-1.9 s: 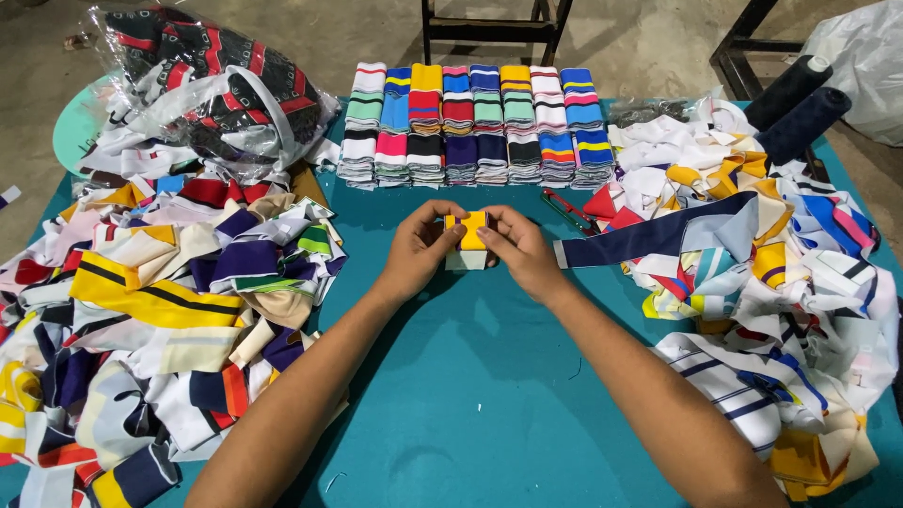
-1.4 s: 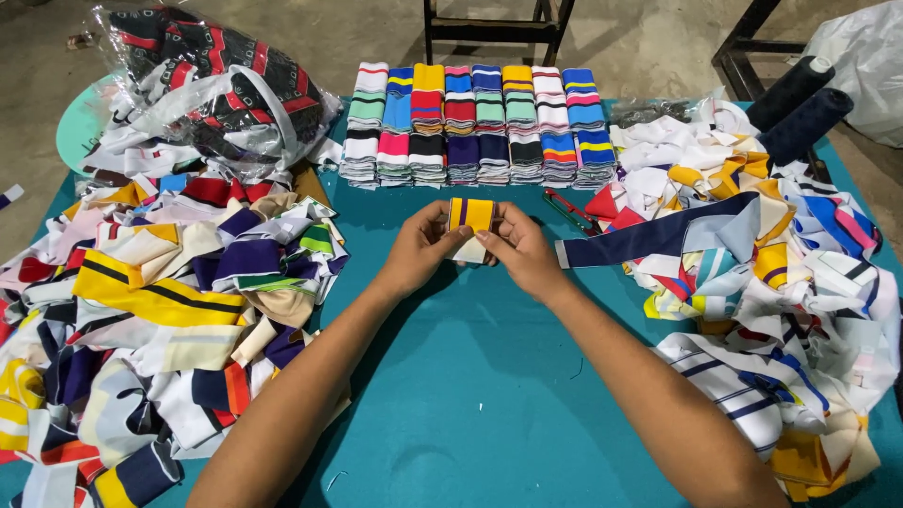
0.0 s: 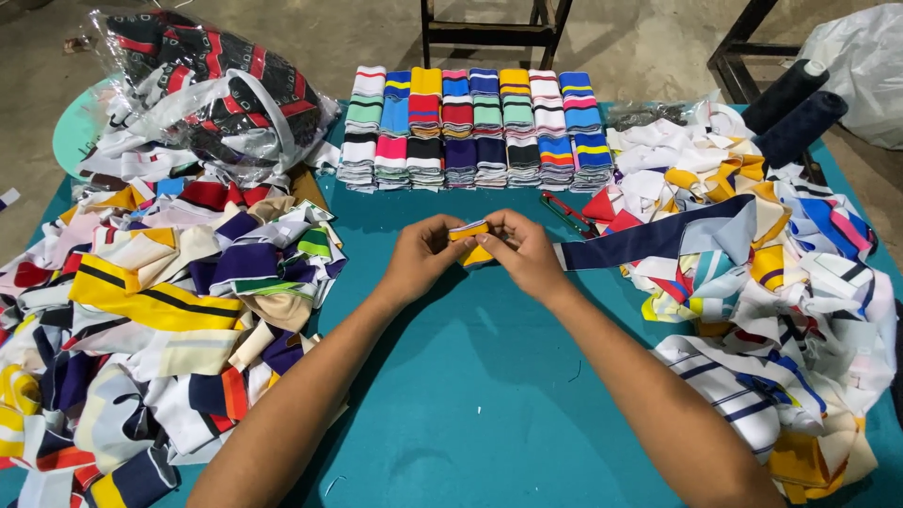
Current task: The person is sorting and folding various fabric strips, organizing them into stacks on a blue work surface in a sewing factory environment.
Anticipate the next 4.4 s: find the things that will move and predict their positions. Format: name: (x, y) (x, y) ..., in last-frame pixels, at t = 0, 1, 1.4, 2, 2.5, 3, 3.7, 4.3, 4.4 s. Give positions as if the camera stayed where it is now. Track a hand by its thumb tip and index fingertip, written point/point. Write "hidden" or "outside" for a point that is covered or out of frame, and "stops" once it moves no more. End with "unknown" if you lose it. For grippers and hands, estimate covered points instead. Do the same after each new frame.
yellow fabric strip with navy stripe: (473, 240) (480, 133) (453, 144) (455, 146) (454, 147) (455, 148) (464, 150) stops
left hand: (477, 242)/(476, 231) (472, 246)/(479, 236) (471, 250)/(478, 240) (471, 249)/(479, 241) (471, 249)/(478, 242) (471, 249)/(479, 241) (479, 247)/(484, 243) stops
right hand: (477, 233)/(475, 232) (489, 125)/(492, 124) (463, 141)/(464, 144) (469, 144)/(469, 146) (473, 137)/(467, 130) (475, 150)/(468, 145) (648, 207)/(647, 198) (627, 223)/(631, 224) (632, 219)/(628, 222)

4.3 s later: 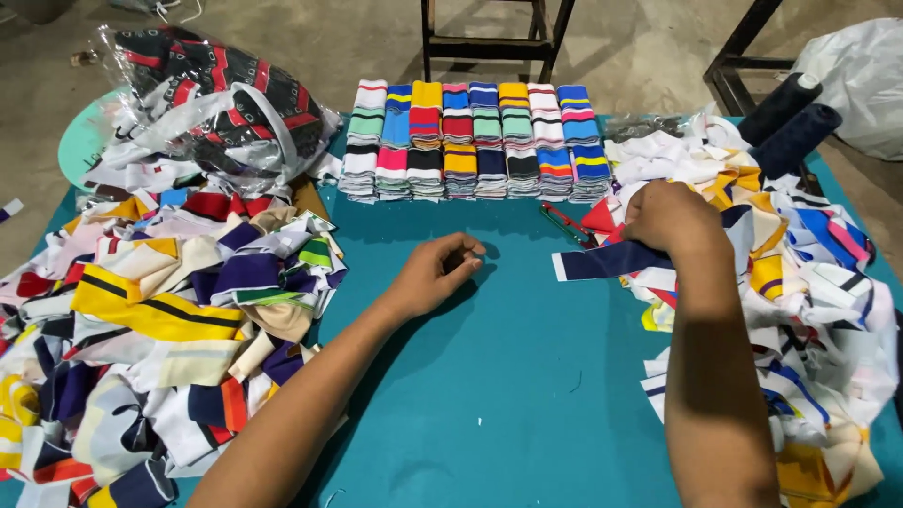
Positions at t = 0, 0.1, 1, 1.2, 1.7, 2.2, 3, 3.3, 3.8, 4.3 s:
red fabric strip with blue stripe: (621, 233) (618, 235) (679, 191) (633, 221) (534, 221) (375, 198) (462, 252) (469, 228) (488, 234) (461, 275)
navy and pale blue fabric strip: (638, 257) (638, 257) (699, 244) (679, 263) (607, 275) (743, 218) (702, 254) stops
left hand: (479, 262)/(484, 258) (480, 263)/(485, 258) (491, 264)/(497, 256) (545, 267)/(548, 215) (485, 215)/(495, 234) (394, 176)/(396, 208) (490, 243)/(466, 281) (459, 245)/(443, 264) (474, 216)/(488, 148) (457, 240)/(474, 209)
right hand: (626, 232)/(630, 233) (631, 229)/(627, 232) (694, 169)/(683, 182) (628, 195)/(624, 212) (581, 252)/(572, 241) (802, 141)/(787, 140) (456, 288)/(443, 241) (530, 215)/(490, 208) (507, 198)/(471, 229) (462, 296)/(467, 261)

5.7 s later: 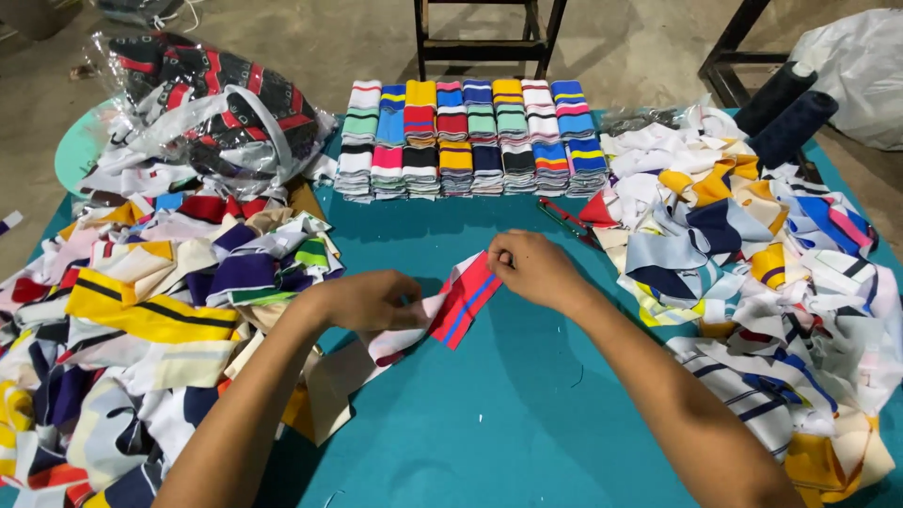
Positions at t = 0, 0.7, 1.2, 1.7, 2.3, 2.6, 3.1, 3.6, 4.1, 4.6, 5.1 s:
red fabric strip with blue stripe: (449, 299) (482, 266) (487, 321) (486, 318) (479, 316) (479, 315) (480, 317) (480, 318) (479, 316) (480, 308) (482, 317)
left hand: (425, 318)/(423, 317) (438, 327)/(434, 326) (493, 259)/(498, 216) (470, 232)/(475, 240) (487, 251)/(486, 235) (479, 247)/(479, 241) (474, 237)/(478, 250) (469, 233)/(473, 254) (478, 242)/(479, 247) (476, 243)/(476, 238) (454, 240)/(475, 238)
right hand: (493, 262)/(493, 269) (532, 194)/(524, 194) (497, 233)/(483, 241) (480, 234)/(476, 247) (490, 230)/(484, 241) (483, 229)/(482, 242) (487, 229)/(480, 244) (479, 237)/(475, 248) (483, 231)/(479, 243) (481, 239)/(477, 240) (499, 239)/(484, 232)

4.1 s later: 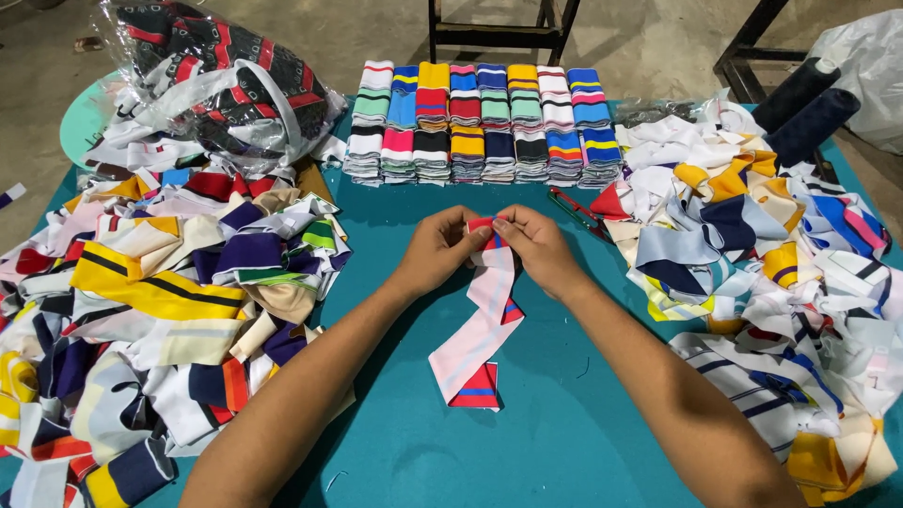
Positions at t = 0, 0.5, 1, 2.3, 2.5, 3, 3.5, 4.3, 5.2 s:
left hand: (489, 230)/(490, 235) (487, 231)/(487, 226) (465, 227)/(486, 226) (483, 227)/(485, 225) (476, 231)/(487, 224) (477, 226)/(490, 226) (483, 230)/(486, 214) (482, 235)/(486, 226) (484, 230)/(484, 207)
right hand: (495, 219)/(490, 231) (492, 227)/(488, 228) (510, 228)/(495, 221) (491, 226)/(485, 220) (497, 226)/(491, 220) (510, 234)/(494, 220) (491, 229)/(484, 226) (496, 224)/(489, 220) (491, 231)/(485, 230)

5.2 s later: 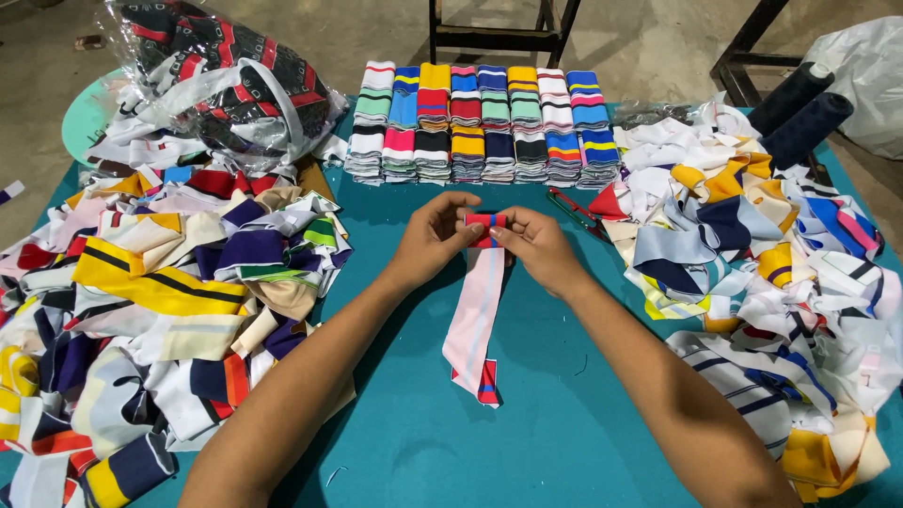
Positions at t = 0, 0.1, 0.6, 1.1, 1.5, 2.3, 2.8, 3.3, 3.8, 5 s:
red fabric strip with blue stripe: (478, 292) (479, 293) (480, 293) (481, 284) (488, 285) (469, 264) (461, 285) (473, 276) (485, 272) (473, 272)
left hand: (484, 227)/(485, 204) (483, 219)/(488, 216) (486, 226)/(487, 222) (486, 228)/(486, 224) (476, 226)/(485, 219) (456, 198)/(454, 187) (451, 195)/(450, 188) (487, 222)/(490, 208) (468, 320)/(474, 317) (483, 228)/(480, 221)
right hand: (491, 228)/(486, 227) (490, 227)/(485, 227) (501, 216)/(489, 224) (491, 224)/(483, 219) (497, 223)/(490, 214) (453, 285)/(438, 285) (461, 410)/(460, 433) (491, 232)/(488, 223) (503, 211)/(504, 211) (488, 223)/(479, 220)

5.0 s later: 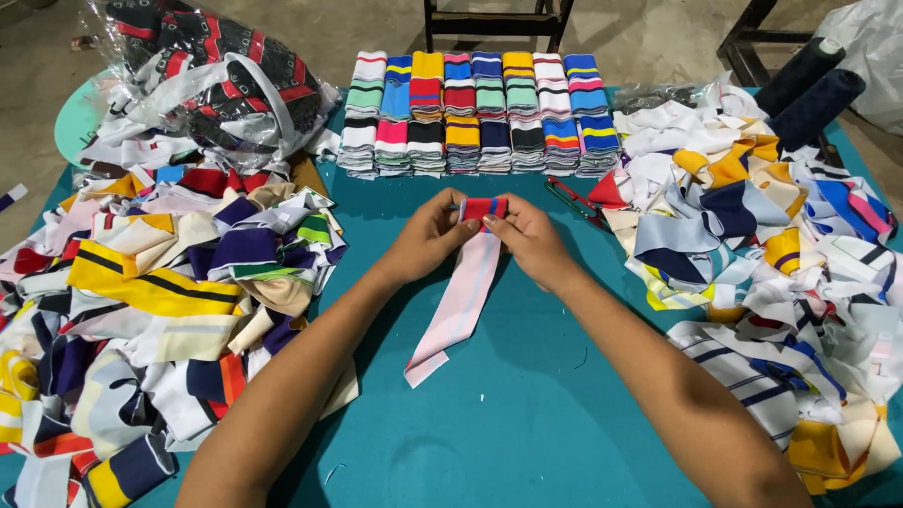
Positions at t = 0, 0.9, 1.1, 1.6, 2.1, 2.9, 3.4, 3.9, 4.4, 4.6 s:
red fabric strip with blue stripe: (468, 268) (459, 260) (460, 264) (462, 260) (460, 257) (461, 255) (476, 260) (472, 248) stops
left hand: (478, 222)/(475, 215) (470, 213)/(470, 194) (470, 206)/(478, 203) (471, 209)/(473, 209) (467, 216)/(473, 217) (478, 223)/(478, 201) (488, 227)/(488, 221) (486, 225)/(481, 219) stops
right hand: (483, 218)/(473, 215) (487, 218)/(479, 219) (485, 220)/(478, 218) (485, 222)/(476, 222) (488, 227)/(482, 217) (495, 218)/(487, 210) (497, 212)/(486, 202) (487, 218)/(482, 214) stops

